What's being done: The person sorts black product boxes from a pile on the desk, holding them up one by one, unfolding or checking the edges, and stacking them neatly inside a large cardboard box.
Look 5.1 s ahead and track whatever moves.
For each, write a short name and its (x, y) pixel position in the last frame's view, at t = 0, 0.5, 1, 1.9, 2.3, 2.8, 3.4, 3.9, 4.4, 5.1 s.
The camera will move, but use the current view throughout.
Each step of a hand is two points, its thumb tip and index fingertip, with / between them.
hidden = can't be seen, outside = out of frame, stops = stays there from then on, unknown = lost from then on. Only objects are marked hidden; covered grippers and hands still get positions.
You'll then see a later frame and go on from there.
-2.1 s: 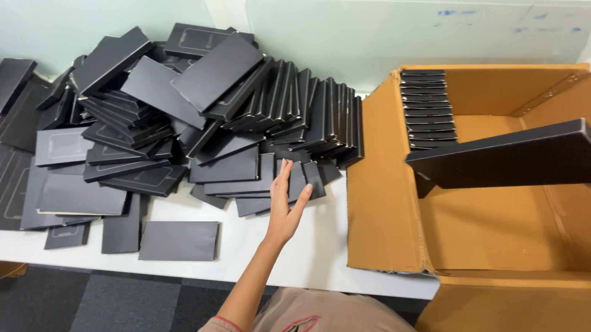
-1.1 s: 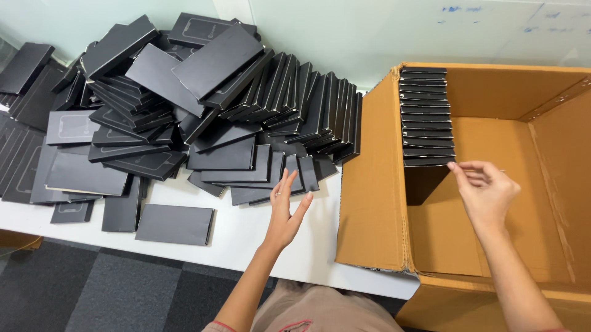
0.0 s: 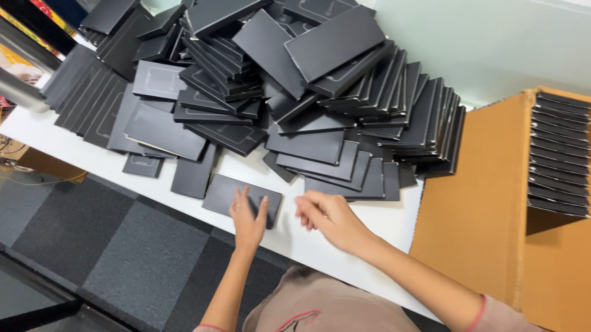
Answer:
slim black product box: (240, 200) (248, 202) (265, 202) (307, 206) (305, 206) (309, 207) stops
left hand: (267, 200)/(246, 186) (231, 203)/(201, 198) (247, 208)/(225, 201) (286, 201)/(280, 171) (303, 206)/(307, 196) (307, 207)/(311, 194) (308, 192)/(313, 188) (312, 185)/(317, 178) (306, 196)/(318, 183) (296, 191)/(313, 182)
right hand: (302, 203)/(304, 218) (290, 225)/(290, 215) (298, 215)/(302, 215) (332, 210)/(333, 196) (327, 212)/(327, 197) (332, 207)/(330, 197) (327, 210)/(335, 180) (325, 206)/(329, 185) (334, 204)/(331, 186) (357, 210)/(332, 205)

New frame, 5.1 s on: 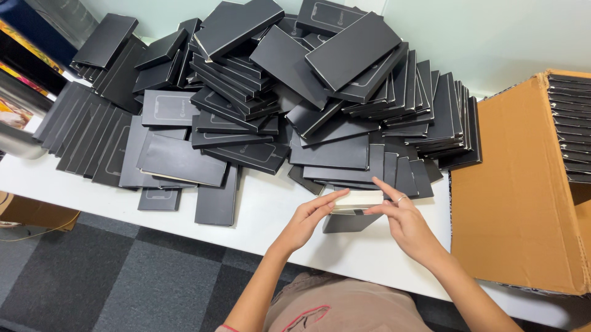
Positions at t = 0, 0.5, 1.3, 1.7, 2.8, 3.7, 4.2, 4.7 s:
slim black product box: (353, 216) (350, 214) (354, 214) (355, 214) (356, 218) (355, 216) (357, 216) (407, 204)
left hand: (333, 204)/(345, 192) (330, 201)/(344, 193) (329, 205)/(344, 197) (336, 211)/(343, 196) (344, 220)/(344, 209) (341, 219)/(341, 208) (345, 222)/(342, 211) (370, 199)/(368, 182)
right hand: (392, 213)/(367, 212) (387, 209)/(364, 211) (393, 214)/(374, 206) (385, 208)/(377, 196) (381, 215)/(381, 206) (383, 216)/(377, 207) (378, 218)/(377, 210) (453, 208)/(452, 199)

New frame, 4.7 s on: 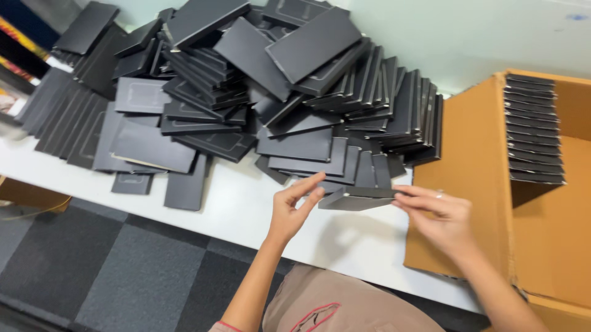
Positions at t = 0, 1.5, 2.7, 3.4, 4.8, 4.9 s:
slim black product box: (358, 198) (515, 199) (528, 200) stops
slim black product box: (220, 145) (220, 145) (220, 145) (213, 148) (270, 184) (279, 197)
left hand: (322, 192)/(322, 175) (371, 195)/(370, 184) (284, 162)/(258, 155) (253, 159)/(252, 163) (263, 181)/(266, 189) (270, 186)/(275, 194)
right hand: (401, 204)/(400, 195) (545, 200)/(551, 190) (336, 181)/(339, 165) (322, 166)/(327, 152) (297, 196)/(293, 178) (310, 207)/(304, 185)

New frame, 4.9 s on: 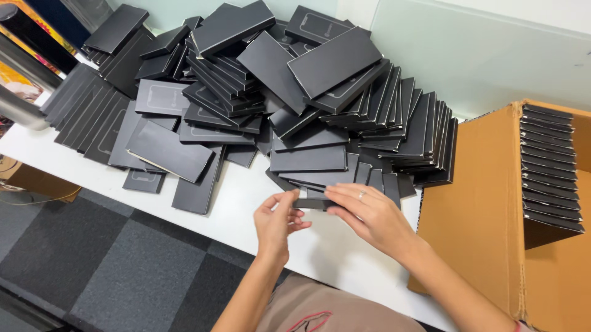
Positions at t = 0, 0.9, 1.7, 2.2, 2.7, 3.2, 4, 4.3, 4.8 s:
slim black product box: (313, 201) (392, 219) (400, 211) (420, 236) (407, 230) (410, 215) (405, 211) stops
left hand: (295, 191)/(298, 199) (371, 222)/(363, 213) (344, 207)/(346, 200) (352, 226)/(333, 204) (377, 228)/(379, 215) (375, 224)/(378, 214) (372, 203)/(367, 212) (375, 202)/(378, 200) (367, 209)/(378, 203)
right hand: (334, 214)/(331, 193) (396, 228)/(396, 215) (426, 232)/(438, 213) (421, 231)/(418, 219) (398, 231)/(396, 219) (404, 229)/(400, 220) (397, 224)/(408, 206) (399, 223)/(399, 208) (410, 219)/(400, 208)

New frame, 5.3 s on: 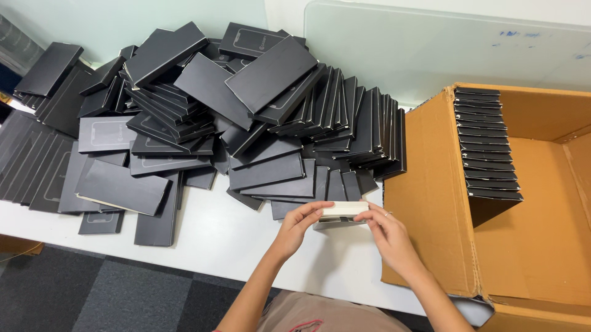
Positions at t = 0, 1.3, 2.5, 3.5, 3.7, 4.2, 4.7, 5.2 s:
left hand: (320, 212)/(332, 205) (312, 208)/(332, 206) (340, 223)/(345, 210) (328, 209)/(329, 203) (329, 210)/(328, 198) (328, 215)/(328, 206) (327, 216)/(328, 206) (327, 222)/(329, 213)
right hand: (371, 222)/(359, 220) (374, 226)/(353, 238) (367, 216)/(362, 206) (364, 220)/(363, 207) (361, 223)/(359, 211) stops

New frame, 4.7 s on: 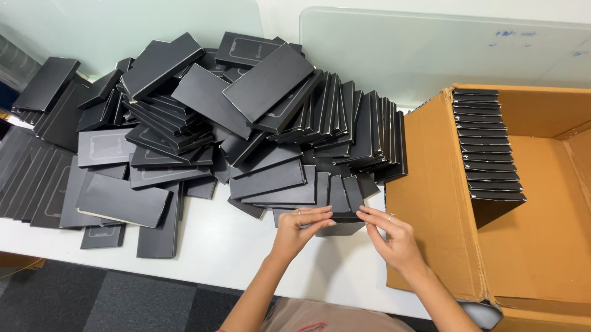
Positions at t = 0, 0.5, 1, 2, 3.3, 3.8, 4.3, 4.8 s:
slim black product box: (343, 224) (343, 226) (357, 238) (536, 234) (497, 212) stops
slim black product box: (269, 82) (269, 82) (269, 82) (269, 82) (269, 82) (269, 82) (269, 88) (302, 136)
left hand: (329, 223)/(330, 213) (329, 229)/(331, 220) (342, 238)/(341, 227) (383, 226)/(377, 204) (332, 210)/(320, 191) (255, 134)/(228, 121) (246, 111)/(235, 115) (266, 168)/(259, 159)
right hand: (371, 225)/(362, 214) (369, 232)/(360, 219) (381, 237)/(380, 231) outside (495, 211)/(529, 186) (345, 162)/(357, 127) (312, 136)/(318, 109) (354, 118)/(356, 102)

